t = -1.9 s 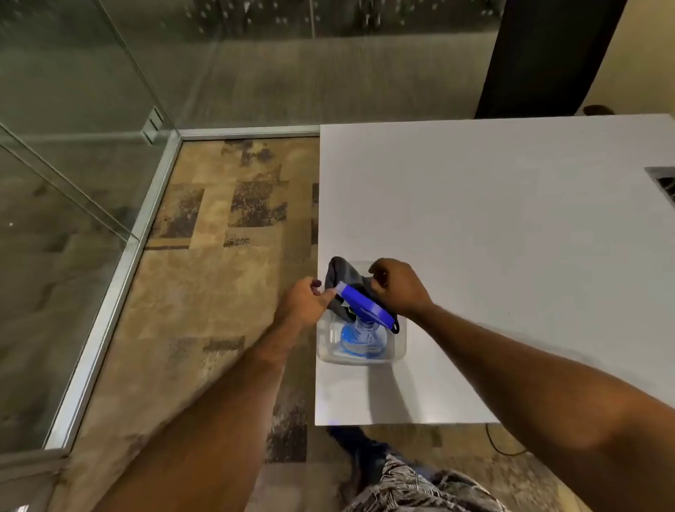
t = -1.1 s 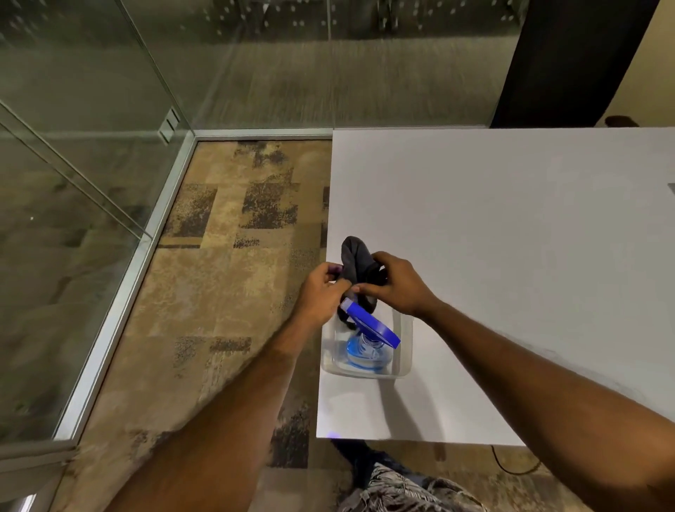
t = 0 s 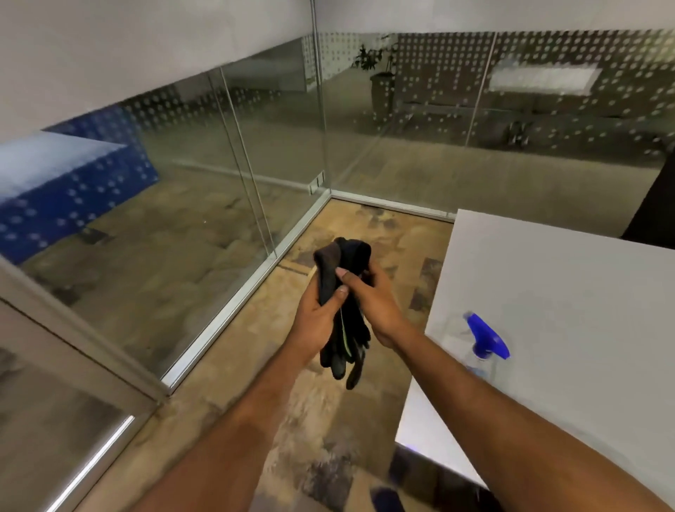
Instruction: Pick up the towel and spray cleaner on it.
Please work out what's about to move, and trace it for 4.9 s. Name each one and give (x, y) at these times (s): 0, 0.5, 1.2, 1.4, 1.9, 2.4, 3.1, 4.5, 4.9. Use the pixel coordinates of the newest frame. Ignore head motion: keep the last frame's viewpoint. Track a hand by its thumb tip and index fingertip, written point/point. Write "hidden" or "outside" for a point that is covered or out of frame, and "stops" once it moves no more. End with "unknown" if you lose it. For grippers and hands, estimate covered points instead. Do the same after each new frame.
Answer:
dark gray towel: (344, 301) (307, 343) (308, 353) (309, 352) (323, 350) (327, 346) (291, 333) (310, 335) (318, 337)
blue spray bottle: (481, 354) (481, 354) (481, 354) (481, 354) (471, 364) (472, 348) (378, 388) (448, 340) (470, 351)
left hand: (344, 288)/(342, 264) (268, 310)/(298, 314) (285, 353)/(295, 327) (287, 340)/(294, 323) (297, 322)/(318, 321) (301, 318)/(322, 318) (259, 309)/(284, 306) (271, 309)/(297, 306) (279, 311)/(303, 308)
right hand: (338, 269)/(342, 259) (339, 322)/(333, 314) (404, 367)/(406, 365) (468, 381)/(478, 396) (456, 345)/(478, 328) (451, 313)/(457, 299) (332, 343)/(342, 349) (439, 300)/(440, 290) (459, 315)/(463, 305)

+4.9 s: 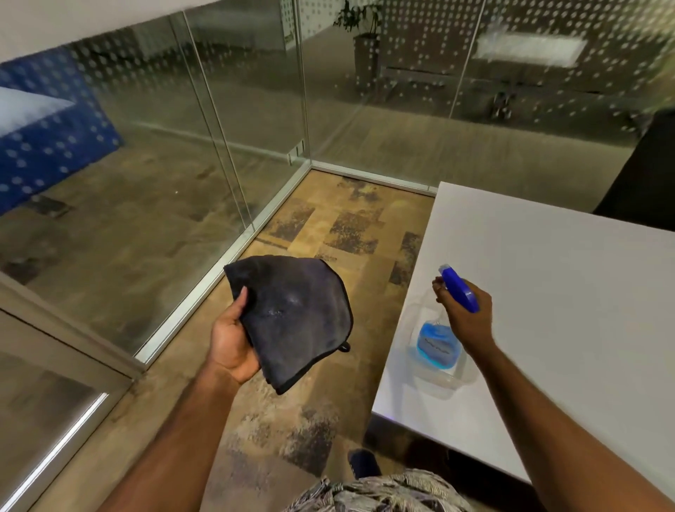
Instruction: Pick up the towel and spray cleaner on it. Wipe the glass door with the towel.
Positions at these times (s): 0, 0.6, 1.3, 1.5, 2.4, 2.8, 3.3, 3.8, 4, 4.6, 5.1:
dark gray towel: (292, 315) (289, 322) (223, 351) (176, 368) outside outside outside outside outside outside outside
blue spray bottle: (446, 325) (444, 334) (432, 342) (432, 342) hidden hidden hidden hidden hidden hidden hidden
left hand: (249, 288)/(275, 284) (248, 294)/(274, 294) (168, 329)/(201, 326) (109, 346)/(150, 344) outside outside outside outside outside outside outside
right hand: (437, 289)/(442, 280) (439, 322)/(454, 300) (270, 338)/(284, 324) (222, 335)/(209, 344) outside outside outside outside outside outside outside

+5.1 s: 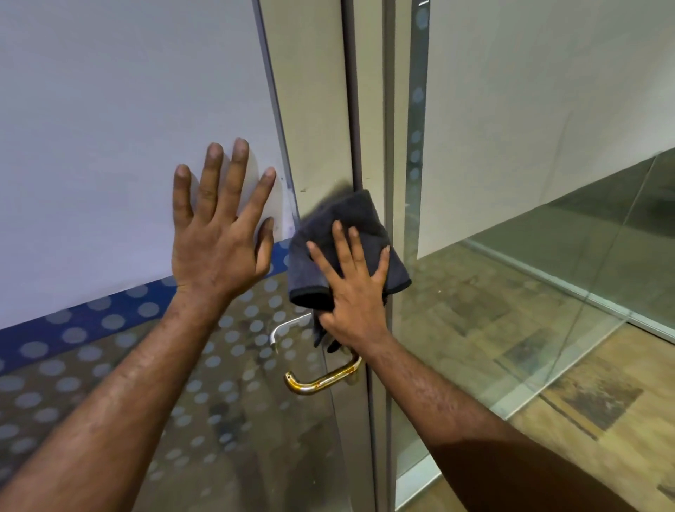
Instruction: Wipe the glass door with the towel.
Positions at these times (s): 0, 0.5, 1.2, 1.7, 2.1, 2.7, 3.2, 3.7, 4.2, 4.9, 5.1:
dark gray towel: (348, 257) (351, 259) (362, 277) (355, 217) (363, 285) (349, 301) (344, 263) (356, 274) (364, 258) (364, 244) (354, 243)
left hand: (272, 214)/(265, 157) (271, 213)/(264, 158) (271, 213)/(262, 158) (272, 218)/(264, 163) (275, 215)/(267, 159) (274, 216)/(263, 159) (276, 217)/(266, 162) (271, 217)/(264, 162) (272, 216)/(265, 163) (293, 221)/(274, 166) (292, 219)/(271, 165)
right hand: (306, 293)/(314, 236) (307, 291)/(319, 234) (329, 311)/(331, 255) (312, 238)/(332, 176) (316, 320)/(338, 261) (302, 337)/(315, 277) (301, 283)/(321, 224) (323, 302)/(332, 246) (336, 293)/(333, 236) (332, 283)/(335, 218) (310, 279)/(323, 218)

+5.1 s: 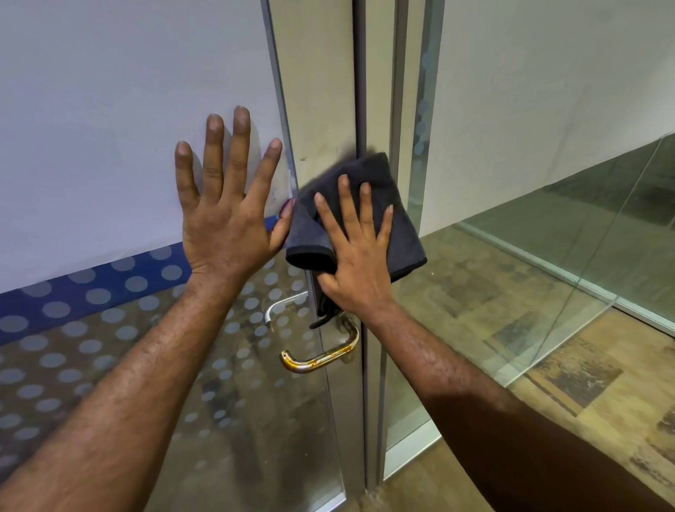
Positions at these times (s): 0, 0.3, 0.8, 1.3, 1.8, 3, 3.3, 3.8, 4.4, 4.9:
dark gray towel: (355, 220) (367, 237) (373, 278) (366, 205) (370, 251) (345, 336) (360, 335) (348, 344) (350, 342) (355, 347)
left hand: (291, 191)/(269, 130) (288, 188)/(271, 129) (289, 186)/(269, 128) (290, 189)/(270, 129) (291, 189)/(271, 129) (290, 222)/(282, 177) stops
right hand: (308, 255)/(323, 192) (334, 271)/(341, 209) (344, 311)/(338, 263) (342, 244)/(337, 173) (345, 286)/(338, 229) (328, 366)/(326, 320) (355, 347)/(346, 317) (344, 332)/(344, 325) (336, 337)/(337, 322) (321, 344)/(333, 330)

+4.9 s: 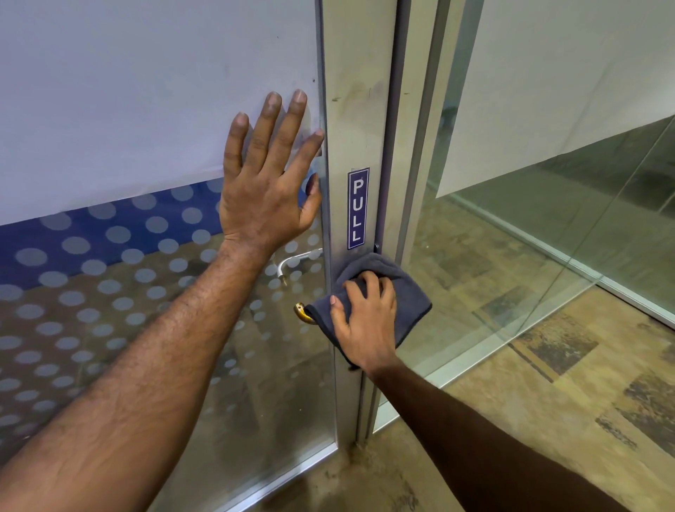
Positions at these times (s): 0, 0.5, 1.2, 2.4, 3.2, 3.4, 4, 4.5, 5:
dark gray towel: (368, 302) (352, 302) (353, 312) (352, 303) (350, 303) (353, 299) (348, 299) (359, 295) (365, 296)
right hand: (336, 297)/(346, 285) (328, 310)/(338, 288) (294, 330)/(304, 293) (295, 324)/(306, 298) (337, 335)/(316, 308) (341, 330)/(331, 300) (348, 331)/(319, 310) (371, 329)/(343, 288) (372, 313)/(375, 278)

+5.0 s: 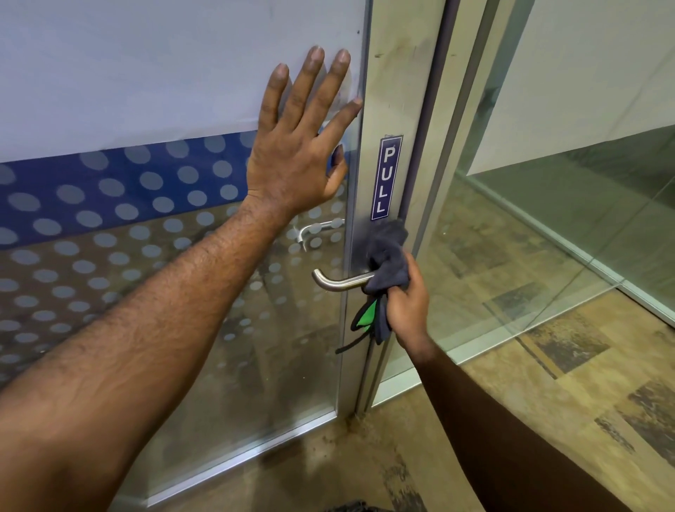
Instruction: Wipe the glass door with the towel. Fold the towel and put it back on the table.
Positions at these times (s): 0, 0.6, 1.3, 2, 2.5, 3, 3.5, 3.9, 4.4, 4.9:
dark gray towel: (383, 269) (345, 293) (393, 284) (333, 296) (365, 320) (414, 322) (428, 357) (437, 367) (455, 371) (500, 387)
left hand: (337, 138)/(350, 82) (341, 137)/(352, 86) (339, 137)/(350, 92) (344, 138)/(352, 89) (350, 137)/(351, 94) (380, 261)/(383, 227) (446, 361)/(422, 322) (458, 366)/(441, 332) (465, 346)/(480, 332) (429, 314)/(438, 336)
right hand: (387, 286)/(394, 253) (327, 315)/(360, 268) (389, 308)/(406, 260) (301, 325)/(332, 268) (354, 361)/(344, 311) (404, 354)/(401, 303) (414, 400)/(411, 342) (432, 398)/(437, 339) (481, 377)/(489, 337) (511, 355)/(505, 351)

